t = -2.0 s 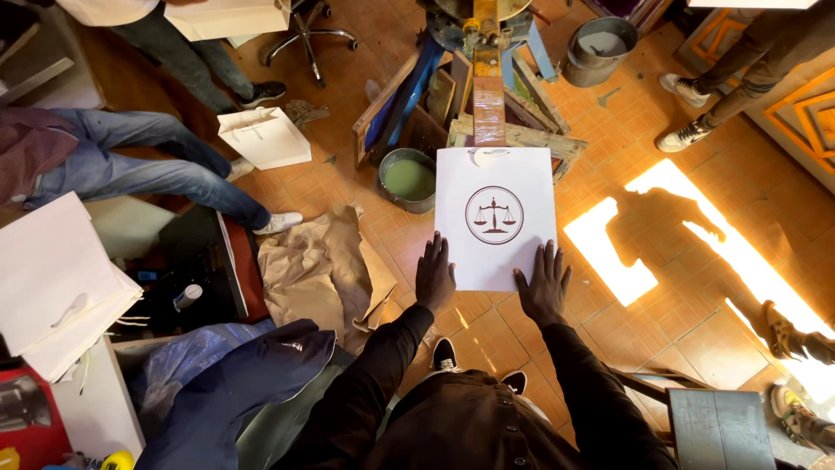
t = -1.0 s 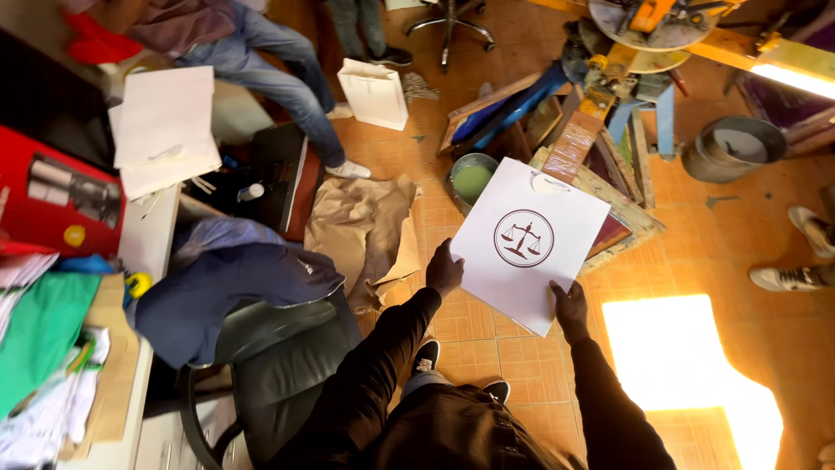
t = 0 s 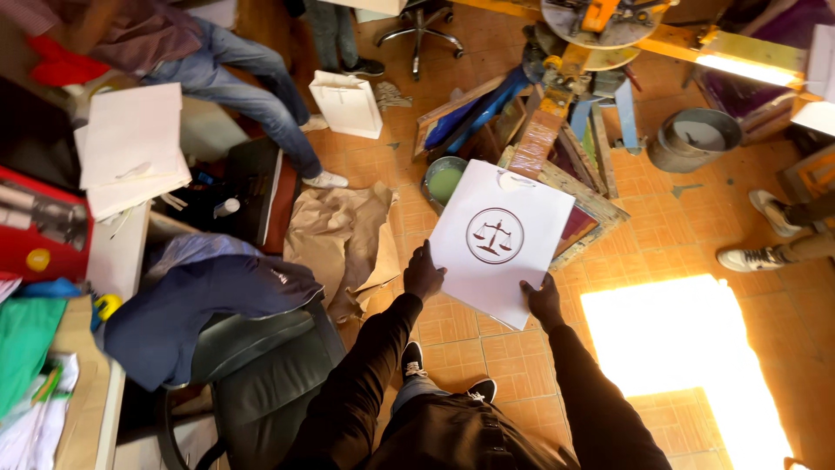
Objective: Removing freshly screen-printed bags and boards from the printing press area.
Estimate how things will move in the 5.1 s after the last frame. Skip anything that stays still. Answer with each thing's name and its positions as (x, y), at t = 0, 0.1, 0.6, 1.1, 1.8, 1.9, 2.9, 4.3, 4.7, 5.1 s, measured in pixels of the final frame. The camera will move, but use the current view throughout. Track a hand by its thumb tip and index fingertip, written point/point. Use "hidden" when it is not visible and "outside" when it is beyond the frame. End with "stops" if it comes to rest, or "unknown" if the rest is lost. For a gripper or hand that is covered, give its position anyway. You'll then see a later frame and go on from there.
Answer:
white paper bag with scales logo: (496, 239) (491, 239) (481, 232) (474, 224) (454, 211) (450, 208) outside stops
white paper bag with scales logo: (819, 72) (819, 72) (819, 72) (819, 72) (819, 72) (819, 72) (819, 72) (552, 215) (522, 183) (505, 159)
yellow rotating screen-printing carousel: (596, 18) (596, 18) (596, 18) (596, 18) (596, 18) (564, 4) (593, 18) stops
left hand: (446, 267)/(426, 240) (442, 266)/(424, 237) (434, 258)/(421, 226) (426, 251)/(415, 219) (402, 234)/(392, 202) (399, 231)/(388, 200) (445, 227)/(435, 198) (475, 225)/(455, 212) (514, 197)/(509, 174) (510, 184)/(511, 159)
right hand: (517, 279)/(536, 271) (514, 278)/(533, 272) (507, 272)/(527, 267) (497, 275)/(516, 272) (469, 281)/(487, 278) (470, 282)/(487, 279) (551, 311)/(567, 310) (574, 229)/(574, 229) (561, 204)/(582, 197) (559, 201)/(583, 187)

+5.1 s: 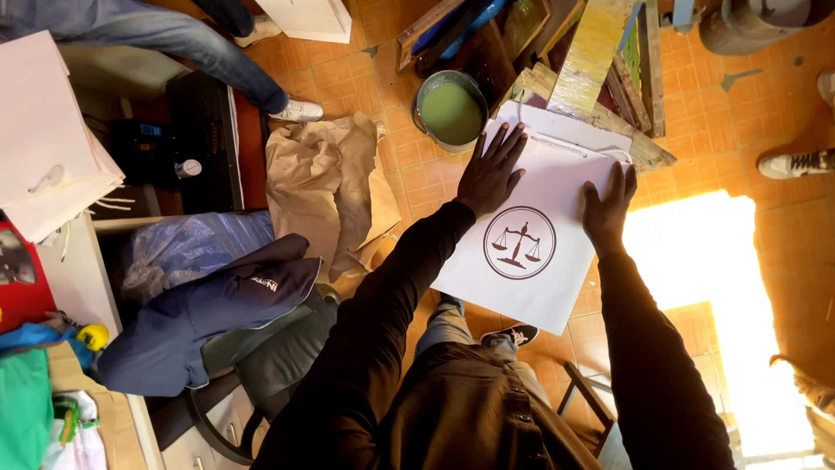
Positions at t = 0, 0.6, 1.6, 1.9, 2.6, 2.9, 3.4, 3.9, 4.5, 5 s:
white paper bag with scales logo: (527, 227) (524, 223) (517, 244) (528, 248) (515, 232) (510, 235) (516, 240) stops
left hand: (524, 171)/(526, 136) (503, 168)/(476, 136) (462, 225)/(445, 205) (453, 252)/(448, 210) (454, 255)/(466, 207) (448, 270)/(467, 201) (452, 276)/(474, 203) (469, 273)/(457, 220) (490, 250)/(476, 199) (591, 113)/(590, 57)
right hand: (585, 184)/(617, 162) (589, 197)/(615, 188) (544, 269)/(558, 253) (545, 280)/(579, 262) (523, 277)/(572, 252) (504, 302)/(561, 257) (505, 308)/(560, 256) (526, 290)/(566, 265) (751, 244)/(791, 245) unknown

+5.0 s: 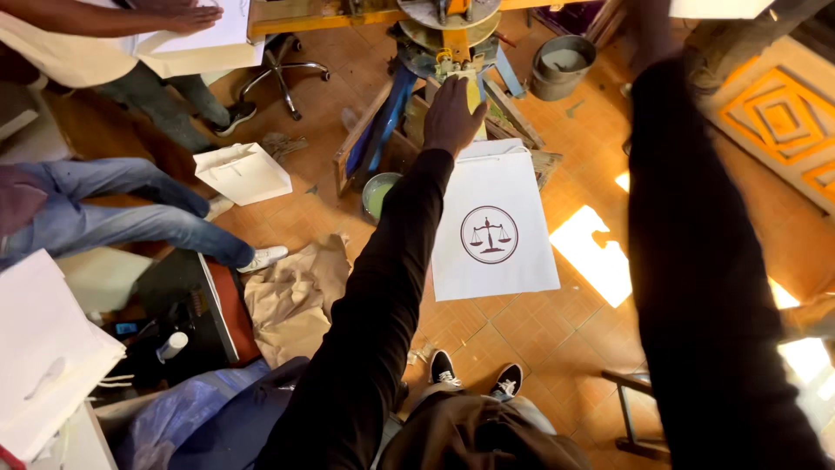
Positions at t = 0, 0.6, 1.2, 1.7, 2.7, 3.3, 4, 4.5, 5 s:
white paper bag with scales logo: (489, 225) (479, 223) (476, 225) (475, 227) (470, 235) (472, 225) (462, 230) (457, 228) (453, 228)
left hand: (487, 111)/(467, 82) (437, 262)/(436, 220) (433, 269)/(432, 219) (432, 267)/(432, 219) (438, 242)/(427, 216) (433, 200)/(414, 208) (417, 225)/(410, 217) (411, 214)/(393, 204) (475, 195)/(457, 176)

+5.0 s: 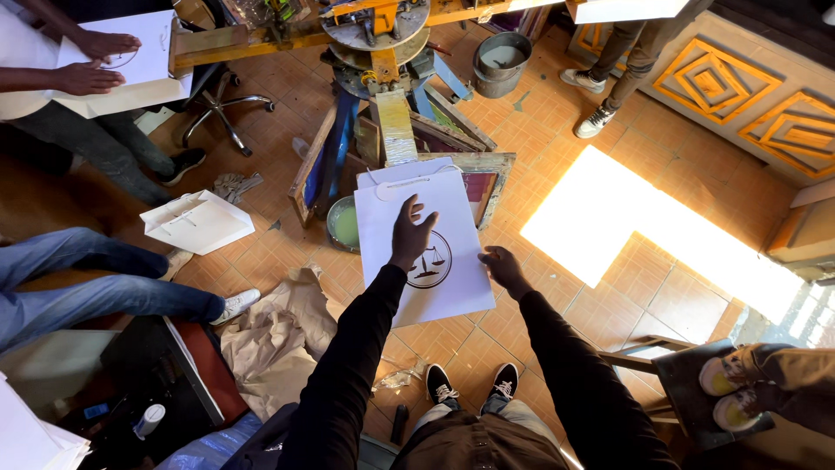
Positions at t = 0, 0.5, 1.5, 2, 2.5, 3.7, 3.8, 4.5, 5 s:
white paper bag with scales logo: (421, 248) (158, 92) stops
white paper bag with scales logo: (629, 9) (629, 9) (629, 9) (577, 198) (490, 237) (473, 238) (473, 238) (445, 241) (434, 246)
yellow rotating screen-printing carousel: (377, 23) (377, 23) (377, 23) (430, 23) hidden hidden hidden (381, 24) (381, 24)
left hand: (437, 213)/(416, 196) (491, 218)/(472, 195) (588, 209)/(557, 199) (513, 212)/(494, 219) (429, 238)/(413, 238) (445, 203)/(440, 181) (434, 208)/(427, 185) (402, 240)/(391, 244) (387, 290)/(382, 293)
right hand: (476, 253)/(485, 248) (532, 247)/(543, 243) (671, 200)/(687, 201) (606, 193)/(617, 184) (521, 221)/(523, 236) (476, 195)/(477, 171) (483, 197)/(491, 172) (489, 240)/(491, 240) (485, 273)/(485, 271)

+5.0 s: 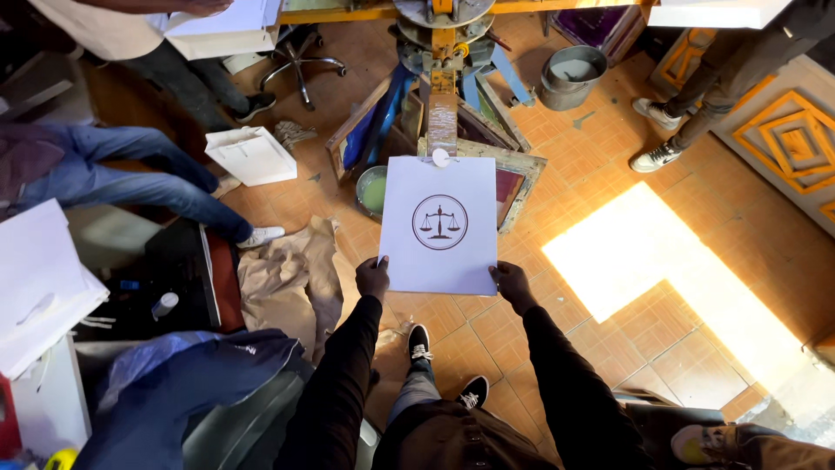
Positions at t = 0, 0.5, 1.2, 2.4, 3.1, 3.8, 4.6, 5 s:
white paper bag with scales logo: (440, 223) (443, 226) (442, 222) (439, 224) (419, 221) (305, 88) stops
white paper bag with scales logo and lettering: (715, 12) (715, 12) (715, 12) (715, 12) (715, 12) (715, 12) (694, 171) (634, 203)
yellow rotating screen-printing carousel: (444, 9) (444, 9) (444, 9) (444, 9) (450, 4) outside (475, 31) hidden
left hand: (388, 254)/(384, 256) (390, 266)/(380, 256) (406, 242)/(394, 225) (404, 243)/(389, 224) (435, 223)/(425, 212) (457, 217)/(450, 210) (571, 224)/(558, 231) (512, 214)/(488, 221)
right hand: (484, 265)/(487, 265) (490, 277)/(492, 272) (499, 272)/(503, 267) (497, 277)/(501, 269) (469, 284)/(478, 273) (486, 270)/(493, 258) (710, 222)/(746, 222) (613, 224)/(632, 209)

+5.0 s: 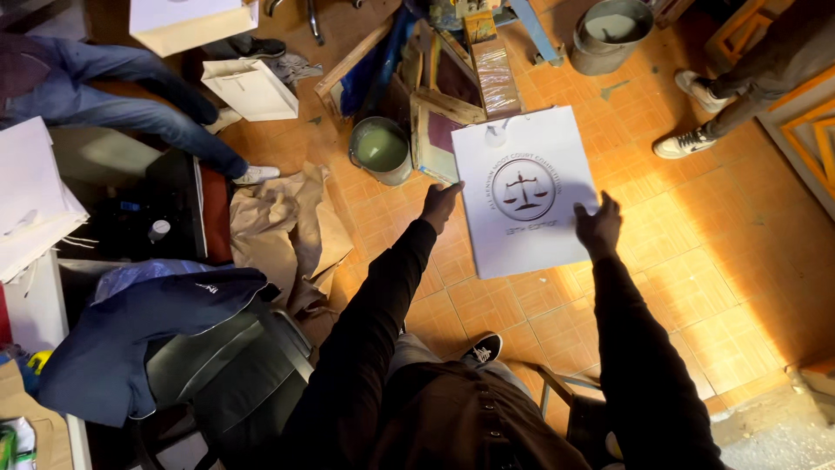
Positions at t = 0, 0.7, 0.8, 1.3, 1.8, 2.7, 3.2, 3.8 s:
white paper bag with scales logo and lettering: (524, 191) (399, 183) (400, 183) (400, 173) (401, 154) (390, 218) (411, 319) (664, 244)
left hand: (471, 180)/(451, 185) (391, 186)/(388, 177) (390, 188)/(389, 180) (387, 186)/(389, 183) (377, 171)/(383, 172) (359, 199)/(363, 201) (360, 278)/(359, 267) (536, 236)/(537, 186)
right hand: (574, 205)/(601, 192) (446, 153)/(450, 127) (444, 150)/(448, 127) (434, 119)/(443, 122) (434, 95)/(445, 99) (475, 205)/(473, 205) (502, 254)/(510, 253) outside/(833, 293)

